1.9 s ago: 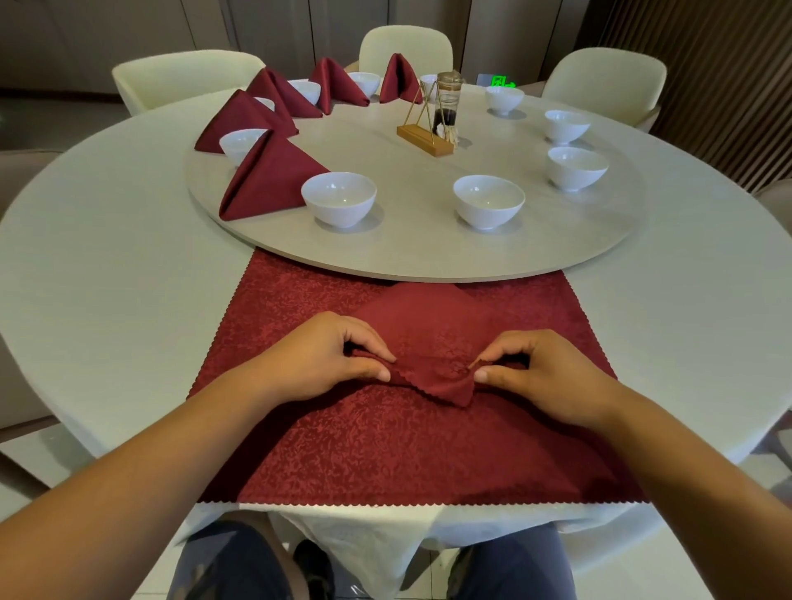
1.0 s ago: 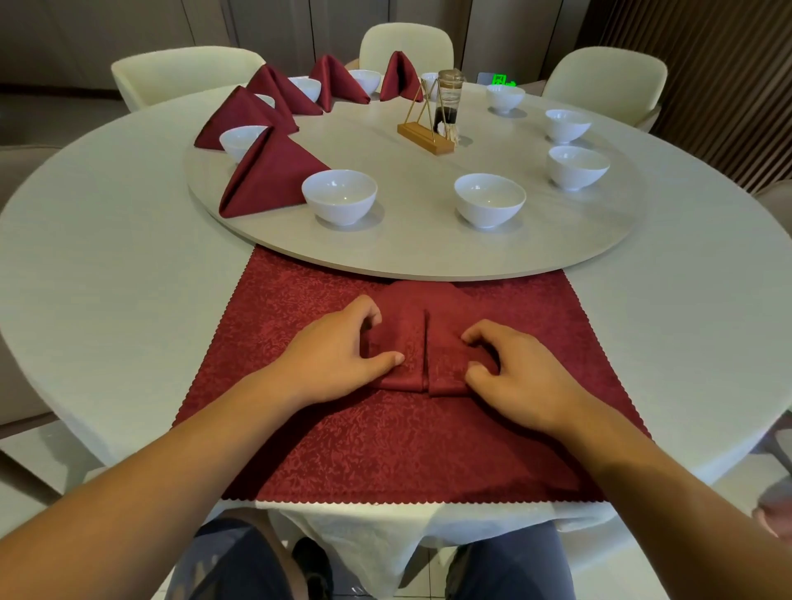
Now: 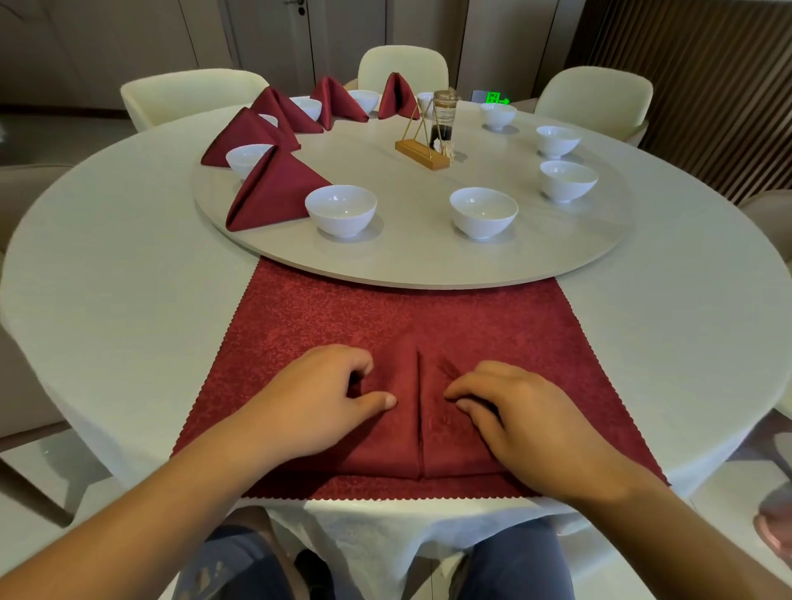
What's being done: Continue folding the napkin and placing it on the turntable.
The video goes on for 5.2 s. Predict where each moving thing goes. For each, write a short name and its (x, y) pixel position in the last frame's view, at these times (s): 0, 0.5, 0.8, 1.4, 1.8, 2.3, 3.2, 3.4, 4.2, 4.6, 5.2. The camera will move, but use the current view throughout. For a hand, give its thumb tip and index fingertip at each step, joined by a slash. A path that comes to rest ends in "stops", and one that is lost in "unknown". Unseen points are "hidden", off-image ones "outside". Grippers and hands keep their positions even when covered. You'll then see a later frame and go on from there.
red cloth napkin: (420, 421) (414, 399) (417, 403) (412, 377) (425, 397) (416, 394) (412, 396) (409, 399) (424, 396) stops
left hand: (396, 396)/(353, 393) (398, 367)/(360, 357) (404, 371)/(413, 360) (422, 430)/(426, 391) (421, 434)/(418, 398) (421, 423)/(404, 404) (379, 481)/(373, 410) (329, 469)/(319, 395) (414, 372)/(428, 337) (409, 345)/(416, 311) (434, 452)/(422, 430)
right hand: (460, 400)/(442, 395) (444, 354)/(428, 348) (441, 362)/(425, 354) (443, 456)/(425, 401) (516, 469)/(520, 413) (445, 460)/(432, 422) (424, 470)/(415, 443) (424, 470)/(415, 444) (429, 478)/(414, 441) (431, 483)/(414, 443) (504, 453)/(498, 437)

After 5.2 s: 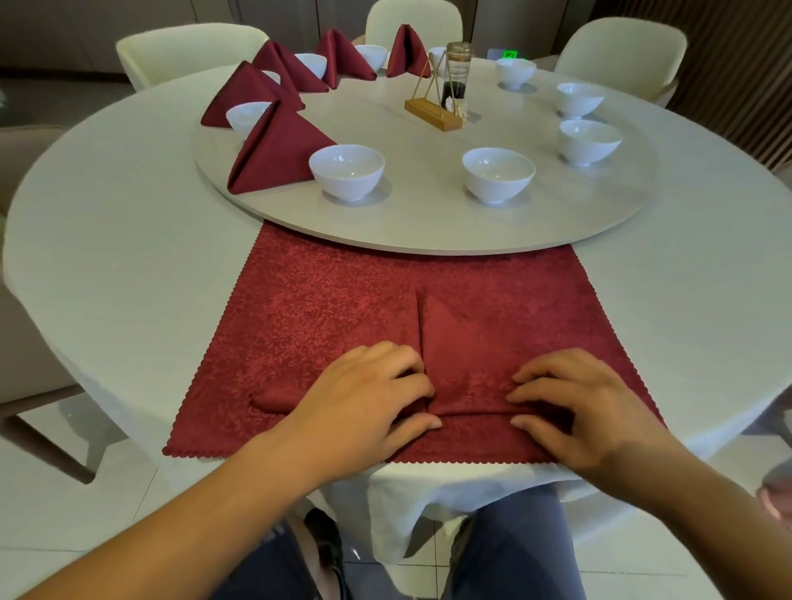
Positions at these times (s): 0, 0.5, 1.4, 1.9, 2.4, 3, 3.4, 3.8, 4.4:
red cloth napkin: (427, 362) (440, 357) (427, 356) (423, 351) (413, 364) (406, 366) (427, 368) (423, 369) (401, 365)
left hand: (442, 417)/(429, 395) (438, 420)/(451, 388) (430, 384)/(445, 368) (385, 353)/(402, 355) (370, 343)/(363, 277) (401, 378)/(397, 317) (404, 380)/(398, 316) (408, 381)/(389, 313) (349, 309)/(335, 296)
right hand: (513, 420)/(507, 404) (534, 392)/(532, 395) (425, 367)/(431, 351) (461, 345)/(470, 361) (445, 344)/(435, 335) (407, 398)/(399, 343) (480, 393)/(475, 329) (469, 378)/(467, 325) (415, 395)/(410, 352)

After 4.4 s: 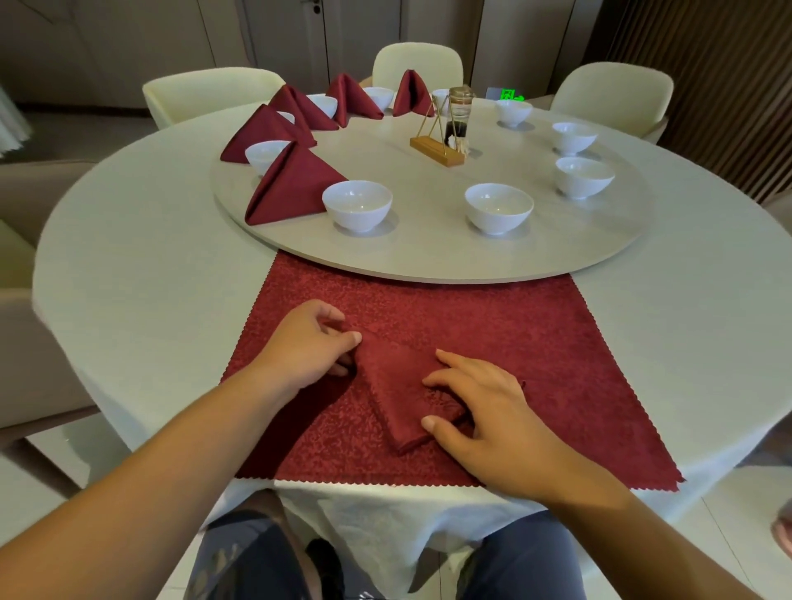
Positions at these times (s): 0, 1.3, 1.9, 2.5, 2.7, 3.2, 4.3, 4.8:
red cloth napkin: (408, 390) (409, 391) (426, 354) (456, 404) (459, 405) (428, 255) (428, 207) (301, 179)
left hand: (358, 335)/(346, 323) (395, 397)/(383, 328) (385, 344)/(391, 309) (456, 356)/(445, 315) (459, 351)/(454, 316) (439, 204)/(435, 190) (423, 270)/(420, 234) (426, 285)/(418, 252)
right hand: (422, 419)/(417, 377) (412, 436)/(403, 391) (451, 327)/(441, 332) (452, 333)/(443, 323) (449, 330)/(447, 328) (443, 197)/(444, 195) (442, 245)/(437, 247) (437, 278)/(430, 253)

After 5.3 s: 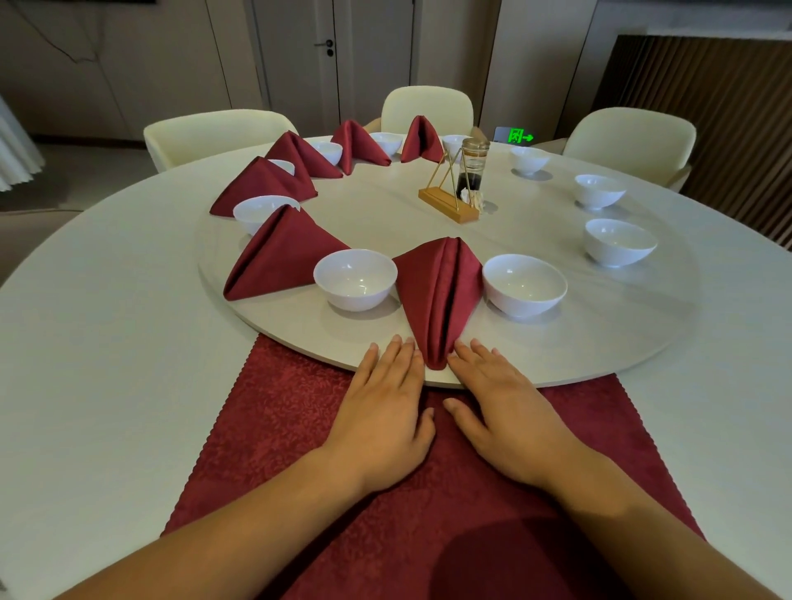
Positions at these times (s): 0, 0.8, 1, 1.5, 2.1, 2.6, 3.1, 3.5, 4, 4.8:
red cloth napkin: (439, 476) (439, 476) (439, 476) (439, 476) (439, 476) (439, 476) (444, 496) (460, 477) (463, 487) (464, 562)
round turntable: (447, 236) (446, 242) (447, 244) (446, 244) (445, 246) (443, 254) (449, 267) stops
left hand: (432, 406)/(419, 348) (423, 421)/(447, 375) (429, 421)/(443, 363) (412, 415)/(414, 361) (404, 418)/(385, 352) (398, 437)/(385, 362) (432, 581)/(410, 463) outside/(439, 481) outside outside
right hand: (445, 399)/(444, 349) (476, 421)/(491, 359) (460, 436)/(459, 372) (503, 419)/(505, 360) (482, 414)/(482, 357) (485, 475)/(474, 437) outside (536, 599)/outside (566, 594)/(547, 559) outside

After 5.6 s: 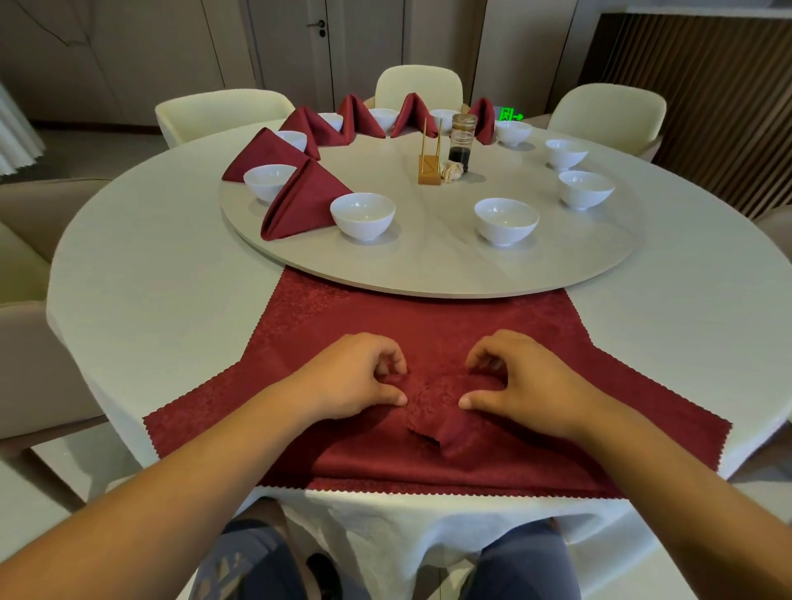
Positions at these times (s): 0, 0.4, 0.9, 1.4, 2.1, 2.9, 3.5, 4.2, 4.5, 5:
red cloth napkin: (436, 402) (431, 403) (449, 389) (431, 389) (422, 362) (432, 358) (435, 364) (446, 372) (422, 371) (422, 372)
left hand: (409, 404)/(404, 378) (405, 380)/(404, 362) (435, 433)/(440, 360) (435, 371)/(426, 321) (428, 372)/(416, 326) (412, 413)/(414, 415) (429, 394)/(430, 351) (441, 390)/(429, 343) (519, 411)/(514, 356) (520, 410)/(511, 355)
right hand: (458, 405)/(467, 373) (446, 421)/(455, 411) (473, 319)/(481, 312) (435, 362)/(436, 338) (435, 350)/(433, 325) (458, 405)/(456, 408) (440, 393)/(441, 355) (542, 394)/(561, 357) (544, 395)/(560, 357) (634, 397)/(633, 369)

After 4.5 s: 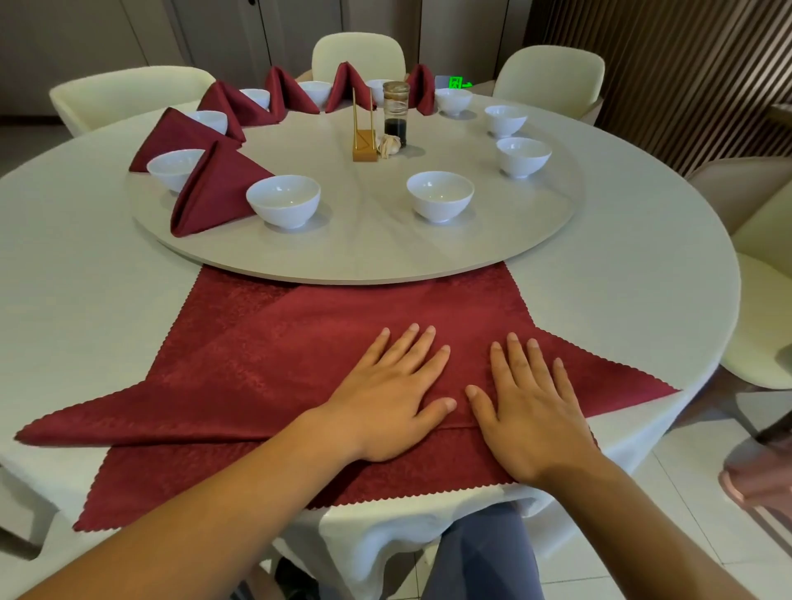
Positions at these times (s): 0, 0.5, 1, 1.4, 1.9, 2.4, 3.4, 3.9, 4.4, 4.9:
red cloth napkin: (359, 365) (361, 365) (364, 362) (365, 363) (369, 361) (367, 360) (335, 369) (314, 374) (327, 374) (368, 364)
left hand: (453, 399)/(449, 340) (453, 399)/(446, 339) (454, 390)/(444, 331) (470, 391)/(475, 345) (467, 398)/(467, 343) (469, 398)/(467, 342) (317, 409)/(320, 357) (176, 412)/(183, 346) (310, 428)/(315, 404) (376, 435)/(381, 411)
right hand: (476, 380)/(496, 335) (568, 371)/(570, 340) (605, 367)/(616, 362) (609, 360)/(612, 358) (512, 426)/(507, 375) (542, 387)/(532, 364) (336, 414)/(341, 394) (340, 423)/(339, 405) (346, 440)/(343, 412) (411, 421)/(415, 425)

